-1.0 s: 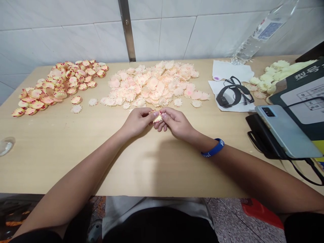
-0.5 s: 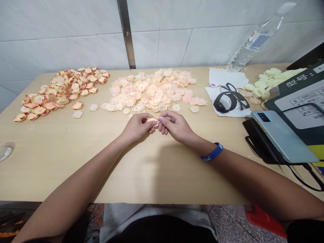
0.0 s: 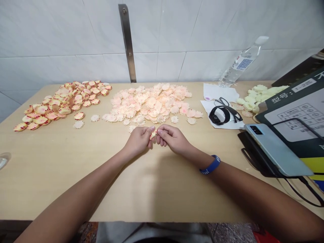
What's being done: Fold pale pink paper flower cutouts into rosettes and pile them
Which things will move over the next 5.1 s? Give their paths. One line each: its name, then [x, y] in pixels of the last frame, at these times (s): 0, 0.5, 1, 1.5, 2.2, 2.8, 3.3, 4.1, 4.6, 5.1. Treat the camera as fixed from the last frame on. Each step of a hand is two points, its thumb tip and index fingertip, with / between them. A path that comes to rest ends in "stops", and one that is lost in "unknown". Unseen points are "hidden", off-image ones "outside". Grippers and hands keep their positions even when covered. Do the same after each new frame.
pale pink paper flower cutout: hidden hidden hidden hidden [160, 131] [160, 130] [162, 130] [163, 131] [164, 135] [169, 119]
left hand: [156, 127]/[151, 143] [162, 132]/[149, 144] [159, 135]/[152, 144] [153, 137]/[146, 140] [157, 135]/[157, 143] [160, 135]/[151, 142] [161, 138]/[153, 145] [156, 136]/[148, 142] [156, 136]/[149, 144] [158, 133]/[159, 138]
right hand: [157, 130]/[158, 137] [152, 139]/[155, 137] [158, 131]/[160, 134] [157, 133]/[160, 135] [160, 130]/[164, 134] [158, 129]/[163, 135] [160, 129]/[165, 134] [157, 131]/[162, 137] [160, 134]/[164, 138] [169, 121]/[170, 128]

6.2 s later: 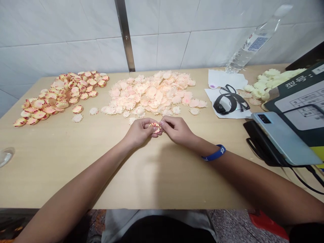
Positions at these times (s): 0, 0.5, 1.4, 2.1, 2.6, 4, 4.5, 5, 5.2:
left hand: [164, 128]/[160, 128] [159, 120]/[153, 135] [161, 118]/[158, 133] [163, 125]/[161, 128] [162, 129]/[164, 134] [160, 127]/[158, 133] [160, 124]/[159, 129] [158, 122]/[157, 127] [161, 124]/[158, 130]
right hand: [160, 123]/[163, 132] [157, 125]/[163, 132] [158, 126]/[161, 126] [158, 124]/[158, 124] [158, 125]/[164, 128] [157, 128]/[158, 124] [160, 123]/[158, 126] [162, 116]/[164, 121] [156, 124]/[159, 120]

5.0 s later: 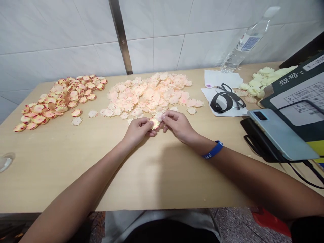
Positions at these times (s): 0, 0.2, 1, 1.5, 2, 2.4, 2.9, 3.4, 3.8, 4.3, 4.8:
red-edged yellow paper flower stack: [155, 124] [157, 125] [157, 129] [152, 124] [150, 125] [151, 125] [151, 125] [151, 125] [146, 123] [151, 125] [152, 124]
pale pink paper flower cutout: [159, 117] [164, 120] [164, 120] [161, 124] [161, 126] [161, 125] [162, 125] [162, 126] [169, 125] [167, 113] hidden
left hand: [156, 122]/[156, 127] [159, 124]/[156, 130] [161, 129]/[153, 135] [158, 127]/[157, 122] [155, 128]/[152, 133] [156, 128]/[155, 130] [156, 128]/[154, 130] [155, 126]/[154, 130] [152, 124]/[148, 128] [156, 121]/[155, 125] [157, 122]/[157, 127]
right hand: [159, 116]/[162, 121] [154, 124]/[157, 120] [161, 117]/[166, 119] [157, 121]/[161, 124] [158, 122]/[162, 124] [156, 125]/[158, 123] [156, 126]/[166, 132] [159, 126]/[165, 132] [162, 125]/[171, 130] [172, 112]/[162, 106] [156, 122]/[158, 124]

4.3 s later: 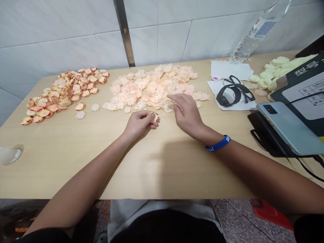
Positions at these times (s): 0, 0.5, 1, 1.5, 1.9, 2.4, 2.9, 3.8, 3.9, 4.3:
right hand: [176, 105]/[165, 99] [160, 116]/[161, 118] [162, 114]/[162, 117] [163, 115]/[164, 120] [158, 119]/[162, 121] [161, 121]/[163, 125] [164, 120]/[157, 125] [164, 114]/[159, 115] stops

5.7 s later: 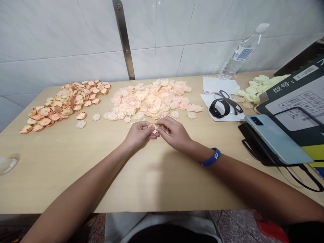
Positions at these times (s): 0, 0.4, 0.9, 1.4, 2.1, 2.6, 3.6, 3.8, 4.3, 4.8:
red-edged yellow paper flower stack: [154, 128] [154, 127] [155, 128] [153, 127] [149, 125] [151, 128] [154, 132] [152, 129] [157, 134] [158, 134]
pale pink paper flower cutout: hidden hidden hidden hidden [154, 128] [160, 129] [167, 121] stops
left hand: [160, 127]/[154, 129] [163, 127]/[150, 130] [158, 122]/[156, 129] [160, 128]/[155, 129] [153, 126]/[148, 128] [156, 126]/[151, 128] [160, 130]/[159, 135] [158, 128]/[158, 126] [156, 127]/[158, 128] [155, 127]/[157, 130]
right hand: [158, 128]/[155, 127] [155, 130]/[155, 128] [160, 125]/[158, 129] [156, 128]/[160, 128] [162, 122]/[170, 133] [160, 126]/[168, 138] [166, 119]/[171, 128] [167, 118]/[166, 122] [156, 130]/[164, 138] [159, 132]/[165, 138]

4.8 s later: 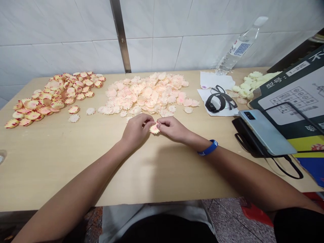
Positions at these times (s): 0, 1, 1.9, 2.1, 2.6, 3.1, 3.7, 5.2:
red-edged yellow paper flower stack: [155, 128] [157, 127] [159, 127] [161, 124] [160, 120] [153, 123] [151, 126] [150, 125]
pale pink paper flower cutout: hidden hidden [147, 122] [138, 112] hidden hidden hidden hidden
left hand: [152, 122]/[154, 124] [153, 124]/[151, 129] [147, 118]/[145, 125] [138, 114]/[137, 120] [153, 120]/[151, 119] [156, 122]/[150, 126] [160, 123]/[154, 130] [159, 122]/[149, 127]
right hand: [156, 126]/[162, 132] [153, 126]/[160, 134] [156, 125]/[158, 133] [156, 124]/[154, 125] [154, 120]/[157, 120] [154, 122]/[155, 122] [156, 118]/[158, 121] [151, 126]/[155, 124]

